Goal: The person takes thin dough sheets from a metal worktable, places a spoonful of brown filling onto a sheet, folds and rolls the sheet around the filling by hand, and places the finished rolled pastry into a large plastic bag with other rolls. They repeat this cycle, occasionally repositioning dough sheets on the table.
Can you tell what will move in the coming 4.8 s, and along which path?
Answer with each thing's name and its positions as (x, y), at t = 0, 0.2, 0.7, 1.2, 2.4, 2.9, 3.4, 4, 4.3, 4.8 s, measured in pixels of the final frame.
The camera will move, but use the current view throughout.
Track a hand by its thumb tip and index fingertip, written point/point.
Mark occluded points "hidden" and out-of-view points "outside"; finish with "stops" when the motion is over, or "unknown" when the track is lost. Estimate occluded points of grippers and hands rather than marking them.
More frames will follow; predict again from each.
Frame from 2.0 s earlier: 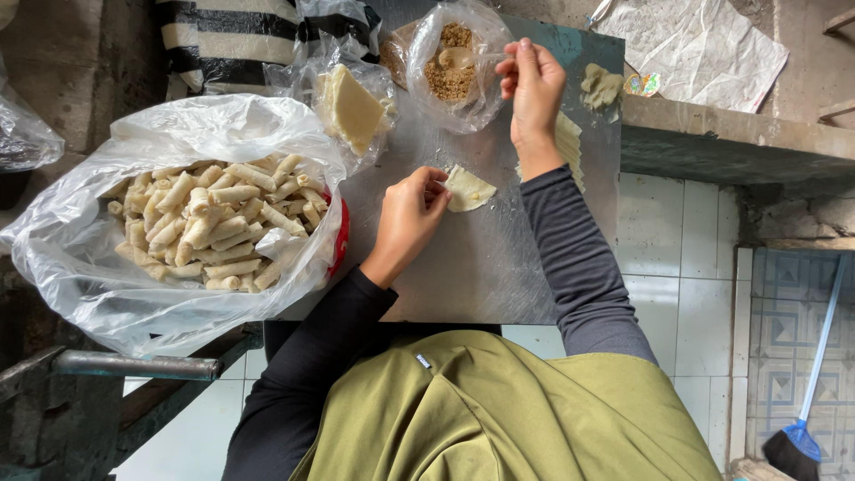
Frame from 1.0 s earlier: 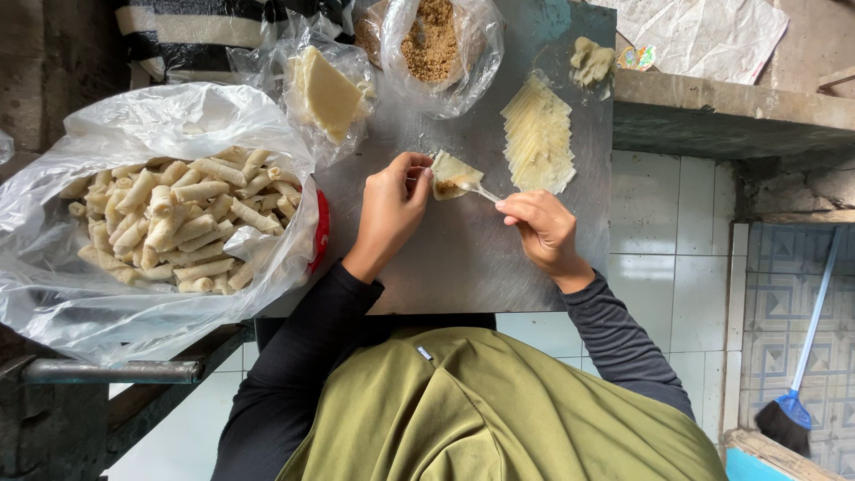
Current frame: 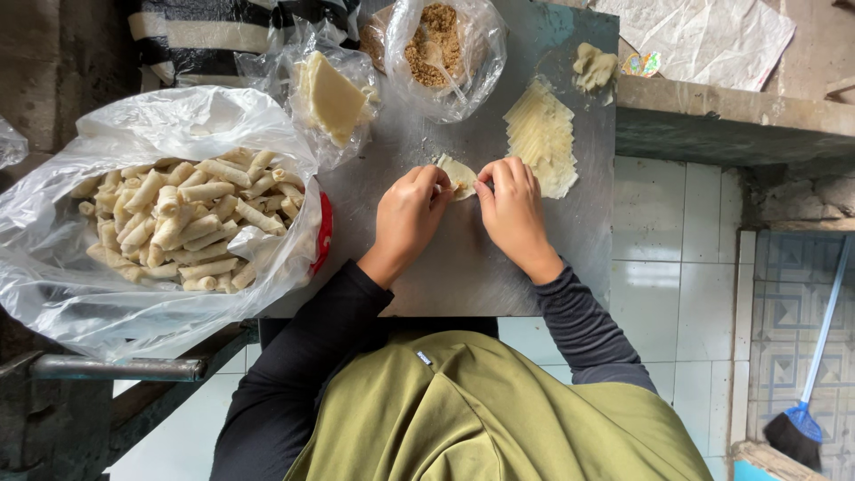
thin pale dough sheet: (456, 178) (452, 176) (449, 175) (448, 172) (448, 161) (446, 172) (447, 157) hidden hidden hidden
thin pale dough sheet: hidden hidden hidden hidden hidden hidden hidden (540, 176) (536, 178) (576, 124)
left hand: (449, 194)/(441, 188) (449, 192)/(445, 189) (449, 191)/(445, 189) (446, 177)/(438, 175) (440, 168)/(439, 166) (438, 172)/(430, 166) (454, 156)/(443, 151) (221, 197)/(217, 180) (493, 218)/(513, 192) (501, 197)/(511, 176)
right hand: (476, 184)/(483, 179) (464, 191)/(468, 176) (463, 200)/(457, 185) (456, 178)/(461, 169) (453, 165)/(459, 157) (456, 168)/(463, 160) (528, 134)/(532, 128) (535, 202)/(540, 185) (545, 181)/(546, 179) (580, 115)/(580, 114)

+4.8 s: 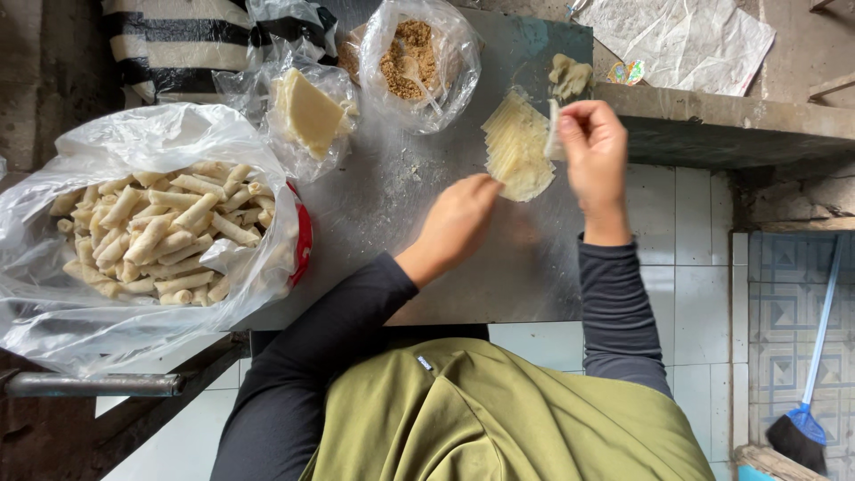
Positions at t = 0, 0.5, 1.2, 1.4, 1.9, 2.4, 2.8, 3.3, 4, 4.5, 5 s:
small clear plastic spoon: (421, 87) (421, 87) (437, 68) (436, 76) (464, 117) (467, 211) (479, 219) (417, 66) stops
thin pale dough sheet: (553, 131) (450, 198) (450, 198) (450, 198) (450, 198) (450, 199) (449, 200) (454, 200) (451, 199) (448, 197) (445, 191)
left hand: (483, 203)/(492, 182) (432, 193)/(425, 176) (424, 198)/(426, 184) (423, 198)/(425, 184) (422, 197)/(422, 183) (423, 196)/(421, 180) (426, 196)/(423, 180) (426, 202)/(434, 184) (440, 211)/(435, 200) (437, 220)/(440, 209) (440, 202)/(435, 201)
right hand: (557, 122)/(557, 121) (438, 124)/(454, 98) (452, 80)/(448, 65) (453, 84)/(451, 73) (504, 138)/(497, 127) (504, 231)/(496, 217) (522, 250)/(507, 237) (453, 101)/(470, 77) (466, 212)/(474, 202) (462, 211)/(460, 196) (454, 202)/(450, 194)

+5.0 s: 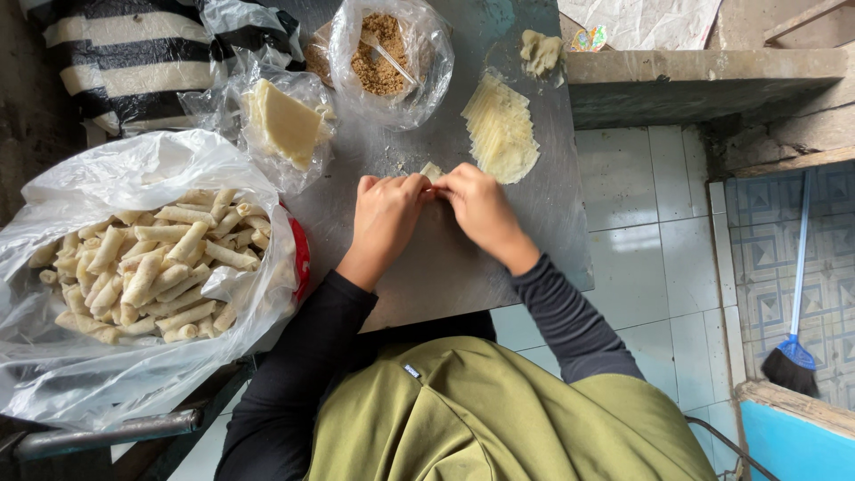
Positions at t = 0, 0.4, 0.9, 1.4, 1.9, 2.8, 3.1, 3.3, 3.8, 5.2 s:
thin pale dough sheet: (432, 180) (431, 181) (427, 178) (430, 176) (427, 148) hidden hidden hidden hidden hidden
thin pale dough sheet: hidden hidden hidden hidden hidden (498, 157) (498, 157) (500, 154) (500, 156) (519, 140)
left hand: (429, 192)/(423, 192) (425, 193)/(424, 191) (425, 188)/(423, 183) (422, 178)/(420, 176) (413, 125)/(402, 122) (229, 249)/(204, 230) (467, 190)/(475, 180) (471, 172)/(473, 167) (472, 166)/(474, 161) (478, 166)/(467, 159)
right hand: (442, 190)/(438, 183) (442, 189)/(442, 182) (438, 184)/(444, 176) (440, 175)/(445, 169) (445, 116)/(453, 115) (494, 180)/(499, 173) (494, 174)/(496, 168) (492, 180)/(495, 167) (490, 177)/(495, 165) (531, 136)/(532, 133)

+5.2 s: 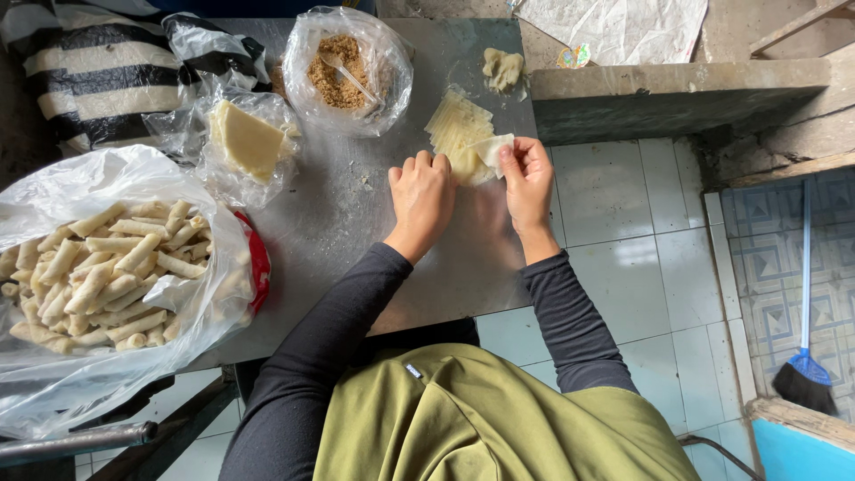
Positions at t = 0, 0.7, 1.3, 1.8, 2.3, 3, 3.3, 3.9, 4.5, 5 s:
small clear plastic spoon: (350, 77) (350, 77) (350, 77) (350, 77) (354, 73) (348, 55) (351, 42) (344, 49) (362, 80) (375, 65)
thin pale dough sheet: (470, 167) (468, 167) (459, 167) (391, 206) (383, 209) stops
thin pale dough sheet: (493, 154) (487, 170) (504, 164) (398, 195) stops
left hand: (453, 180)/(442, 173) (470, 179)/(454, 152) (456, 181)/(443, 175) (379, 214)/(370, 202) (373, 213)/(368, 202) stops
right hand: (504, 149)/(506, 146) (500, 153)/(498, 147) (526, 151)/(526, 142) (426, 178)/(428, 165) (377, 93)/(378, 79) (356, 64)/(352, 55) (357, 46)/(355, 37) (354, 53)/(344, 41) (374, 67)/(373, 64) (391, 45)/(385, 50)

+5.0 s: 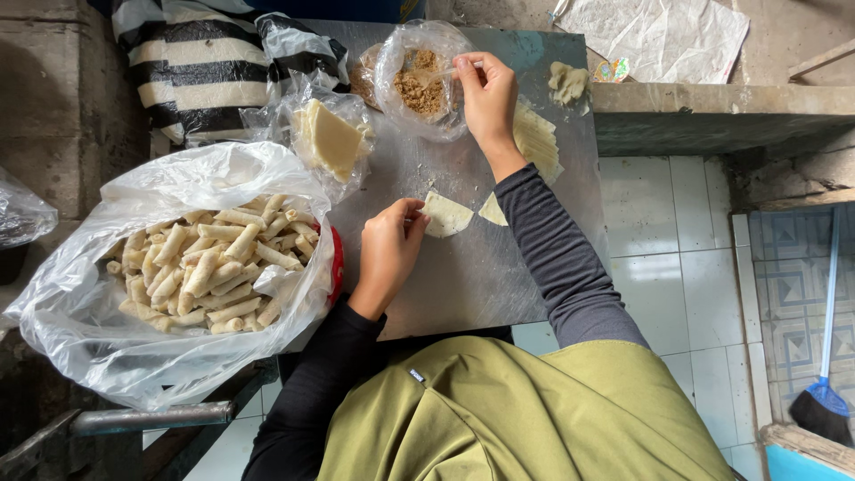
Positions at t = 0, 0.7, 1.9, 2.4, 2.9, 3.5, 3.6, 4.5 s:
small clear plastic spoon: (440, 73) (448, 78) (476, 223) (468, 223) (448, 89) (415, 84) stops
right hand: (460, 55)/(453, 59) (479, 63)/(470, 64) (506, 238)/(498, 232) (500, 238)/(493, 231) (482, 115)/(476, 84) (464, 217)/(469, 213) (458, 218)/(462, 210) (442, 209)/(444, 198)

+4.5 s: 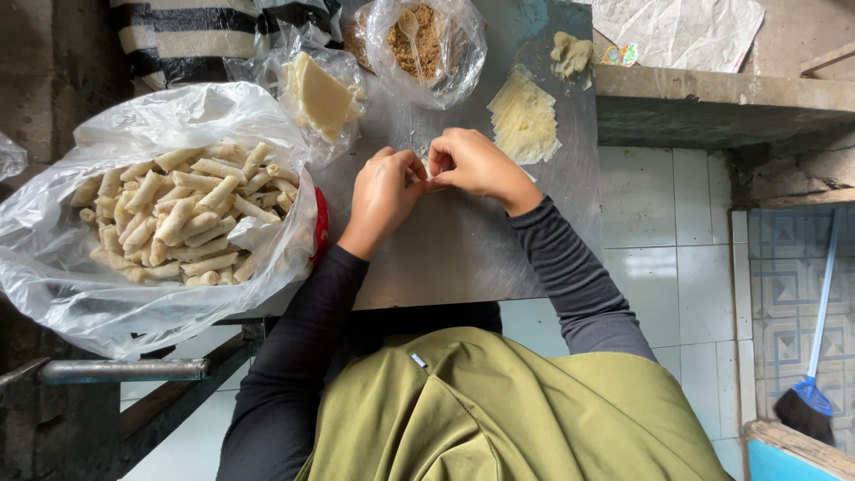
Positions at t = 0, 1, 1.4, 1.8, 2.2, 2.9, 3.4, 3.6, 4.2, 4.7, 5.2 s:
small clear plastic spoon: (413, 44) (413, 44) (413, 44) (413, 44) (413, 44) (413, 44) (413, 44) (415, 40) (434, 27) (444, 54) (471, 177)
thin pale dough sheet: (521, 172) (521, 172) (521, 172) (521, 172) (492, 177) (436, 174) (449, 184) stops
left hand: (430, 184)/(420, 178) (424, 177)/(417, 177) (424, 176)/(421, 172) (408, 155)/(400, 138) (427, 171)/(414, 156) (198, 187)/(129, 174) (425, 203)/(410, 199) (429, 199)/(422, 198) (429, 190)/(422, 178) (430, 196)/(418, 179) (418, 191)/(408, 176)
right hand: (437, 181)/(439, 170) (436, 175)/(440, 172) (435, 173)/(438, 167) (425, 150)/(435, 142) (481, 186)/(496, 172) (442, 185)/(449, 183) (441, 66)/(450, 57) (413, 83)/(427, 64) (455, 45)/(452, 33) (470, 66)/(466, 58) (513, 184)/(507, 177)

